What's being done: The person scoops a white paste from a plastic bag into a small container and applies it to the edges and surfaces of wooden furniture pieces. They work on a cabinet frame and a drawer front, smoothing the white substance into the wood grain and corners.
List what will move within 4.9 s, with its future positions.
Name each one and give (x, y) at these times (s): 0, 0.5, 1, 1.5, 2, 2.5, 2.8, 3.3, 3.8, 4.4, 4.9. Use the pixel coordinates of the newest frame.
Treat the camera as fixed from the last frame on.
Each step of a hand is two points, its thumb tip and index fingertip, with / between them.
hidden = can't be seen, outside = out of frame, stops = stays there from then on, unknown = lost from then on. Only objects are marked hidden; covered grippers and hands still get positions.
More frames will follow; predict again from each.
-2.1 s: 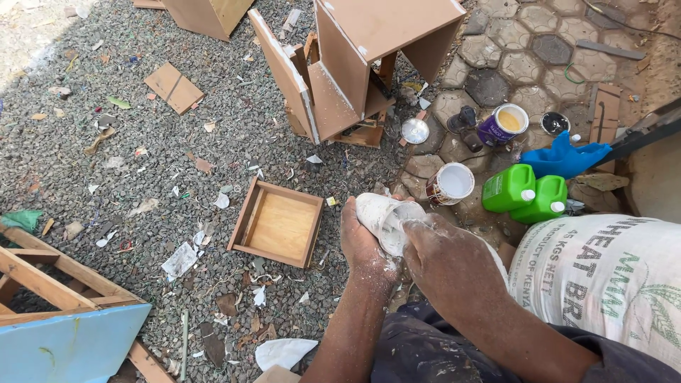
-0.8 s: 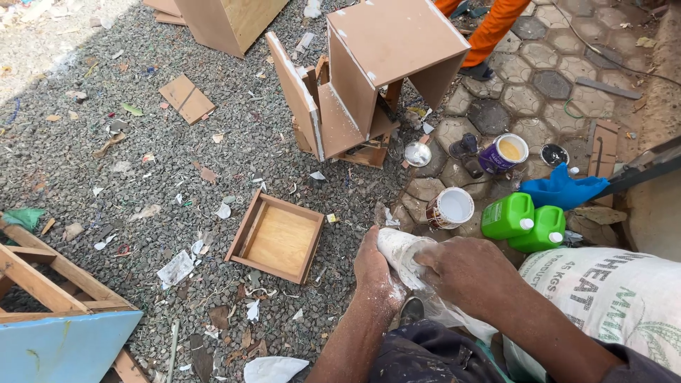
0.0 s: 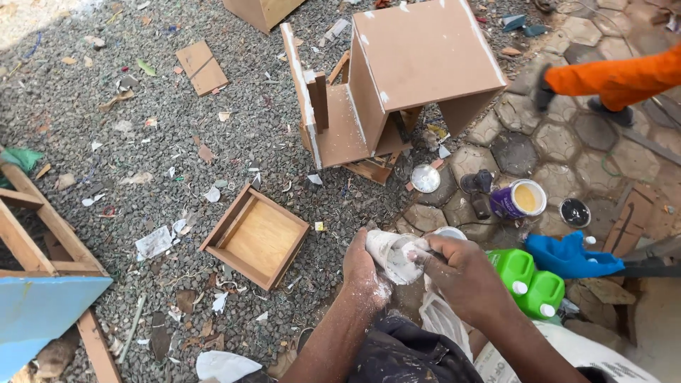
white plastic cup of paste: (394, 254) (360, 218) (365, 195) (365, 211) (351, 176) (351, 167) (350, 165) (345, 160) (349, 160) stops
left hand: (364, 229)/(379, 233) (334, 198)/(352, 205) (348, 180)/(360, 181) (349, 200)/(362, 198) (342, 162)/(348, 167) (338, 152)/(341, 153) (338, 153)/(340, 153) (338, 150)/(340, 149) (338, 149)/(340, 150) (335, 153)/(337, 150) (340, 150)/(343, 149)
right hand: (415, 253)/(431, 274) (378, 198)/(382, 203) (380, 166)/(383, 164) (364, 168)/(365, 158) (358, 134)/(358, 131) (355, 127)/(359, 131) (360, 132)/(363, 136) (358, 128)/(361, 131) (360, 137)/(363, 138) (367, 160)/(369, 160) (367, 154)/(366, 154)

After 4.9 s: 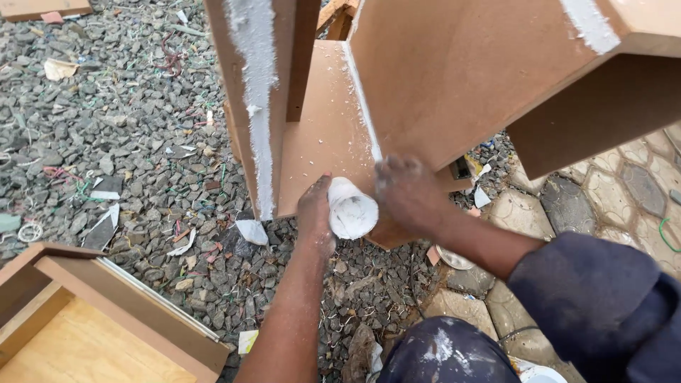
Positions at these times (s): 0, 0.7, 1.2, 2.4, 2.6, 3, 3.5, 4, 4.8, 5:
white plastic cup of paste: (351, 210) (354, 205) (352, 214) (360, 219) (356, 220) (350, 220) (356, 248) hidden hidden hidden
left hand: (331, 174)/(333, 173) (330, 173)/(334, 171) (325, 185)/(331, 178) (344, 191)/(349, 185) (346, 188)/(349, 184) (338, 183)/(345, 184) (335, 212)/(339, 217) unknown
right hand: (390, 192)/(388, 190) (373, 167)/(376, 171) (395, 221)/(396, 214) (396, 220)/(398, 219) (396, 229)/(399, 229) (388, 216)/(381, 214) (438, 228)/(434, 221) unknown

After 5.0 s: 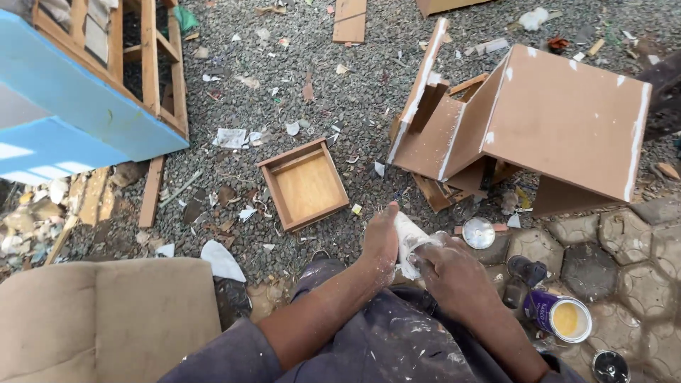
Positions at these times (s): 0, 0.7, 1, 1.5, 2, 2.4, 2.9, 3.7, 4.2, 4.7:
white plastic cup of paste: (411, 244) (310, 201) (272, 183) (280, 130) (278, 155) (291, 165) (306, 167) (286, 142) (293, 134) (298, 128)
wooden drawer with dark reddish front: (304, 185) (304, 185) (304, 185) (304, 185) (304, 185) (307, 179) (316, 177) (309, 134) stops
left hand: (393, 201)/(396, 226) (284, 168)/(300, 183) (257, 152)/(267, 160) (263, 111)/(273, 114) (270, 148)/(276, 149) (283, 157)/(288, 161) (291, 164)/(299, 160) (285, 122)/(295, 133) (294, 115)/(303, 126) (297, 111)/(304, 120)
right hand: (418, 263)/(415, 261) (296, 199)/(303, 200) (275, 148)/(293, 160) (296, 89)/(306, 101) (289, 123)/(292, 128) (294, 138)/(295, 141) (299, 140)/(299, 143) (307, 108)/(310, 109) (321, 105)/(321, 107) (327, 113)/(327, 112)

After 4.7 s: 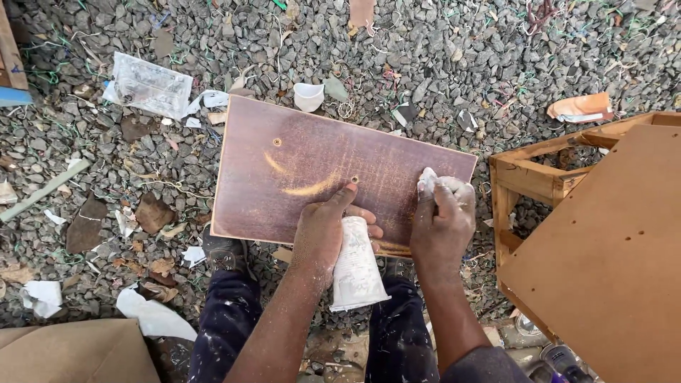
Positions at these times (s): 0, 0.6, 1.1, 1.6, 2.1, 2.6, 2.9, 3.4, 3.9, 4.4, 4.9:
white plastic cup of paste: (356, 266) (361, 263) (350, 275) (314, 280) (312, 276) (314, 271) (323, 266) (322, 267) (319, 265) (304, 261) (289, 258)
wooden drawer with dark reddish front: (343, 177) (341, 180) (337, 191) (337, 190) (338, 191) (339, 190) (341, 188) (336, 191) (332, 192) (326, 194) (317, 202)
left hand: (356, 189)/(372, 220) (358, 191)/(376, 217) (346, 202)/(366, 229) (312, 208)/(329, 233) (303, 204)/(324, 228) (301, 202)/(324, 220) (305, 202)/(320, 206) (306, 199)/(329, 215) (304, 197)/(329, 217) (297, 203)/(301, 209) (261, 208)/(284, 220)
right hand: (430, 193)/(429, 184) (414, 215)/(419, 194) (437, 218)/(440, 206) (418, 214)/(418, 206) (384, 223)/(391, 227) (359, 204)/(358, 196) (347, 204)/(352, 196) (343, 221)/(343, 193) (350, 239)/(346, 206) (360, 241)/(356, 235) (310, 299)/(310, 269)

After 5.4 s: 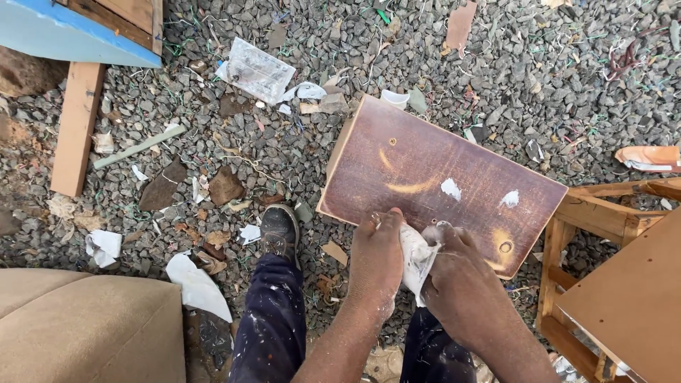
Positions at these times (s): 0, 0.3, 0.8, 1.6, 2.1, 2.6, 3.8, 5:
white plastic cup of paste: (416, 260) (406, 244) (376, 225) (381, 217) (383, 219) (382, 221) (393, 246) (397, 250)
left hand: (395, 211)/(387, 208) (369, 196)/(389, 205) (359, 165)/(373, 175) (359, 159)/(379, 172) (364, 154)/(386, 170) (364, 156)/(385, 170) (417, 186)/(398, 193) (414, 187)/(397, 186)
right hand: (419, 276)/(410, 275) (415, 270)/(421, 242) (415, 150)/(416, 147) (396, 192)/(397, 153) (412, 158)/(421, 149) (406, 185)/(404, 175) (458, 237)/(457, 233) (447, 251)/(450, 249)

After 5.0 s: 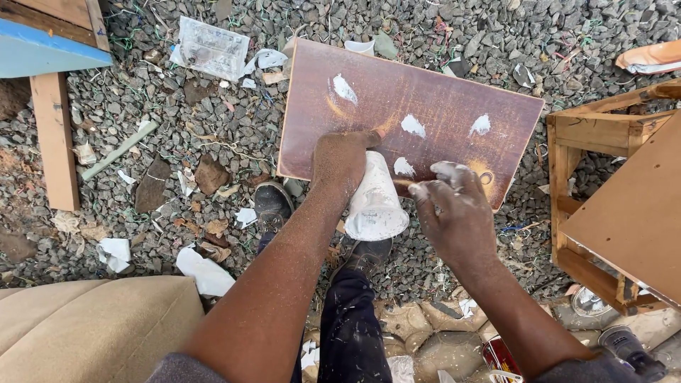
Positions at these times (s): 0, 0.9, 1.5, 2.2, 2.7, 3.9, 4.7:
white plastic cup of paste: (375, 200) (369, 209) (439, 249) (435, 242) (431, 244) (435, 245) (397, 267)
wooden drawer with dark reddish front: (410, 124) (407, 121) (406, 125) (402, 125) (396, 128) (402, 128) (396, 126)
left hand: (379, 131)/(365, 135) (393, 161)/(382, 155) (480, 169)/(447, 200) (478, 168)/(435, 185) (471, 162)/(431, 178) (477, 167)/(435, 185) (436, 214)/(428, 252)
right hand: (419, 190)/(424, 188) (485, 201)/(484, 202) (499, 185)/(503, 180) (487, 228)/(487, 204) (483, 221)/(480, 198) (499, 218)/(501, 207) (506, 263)/(502, 253)

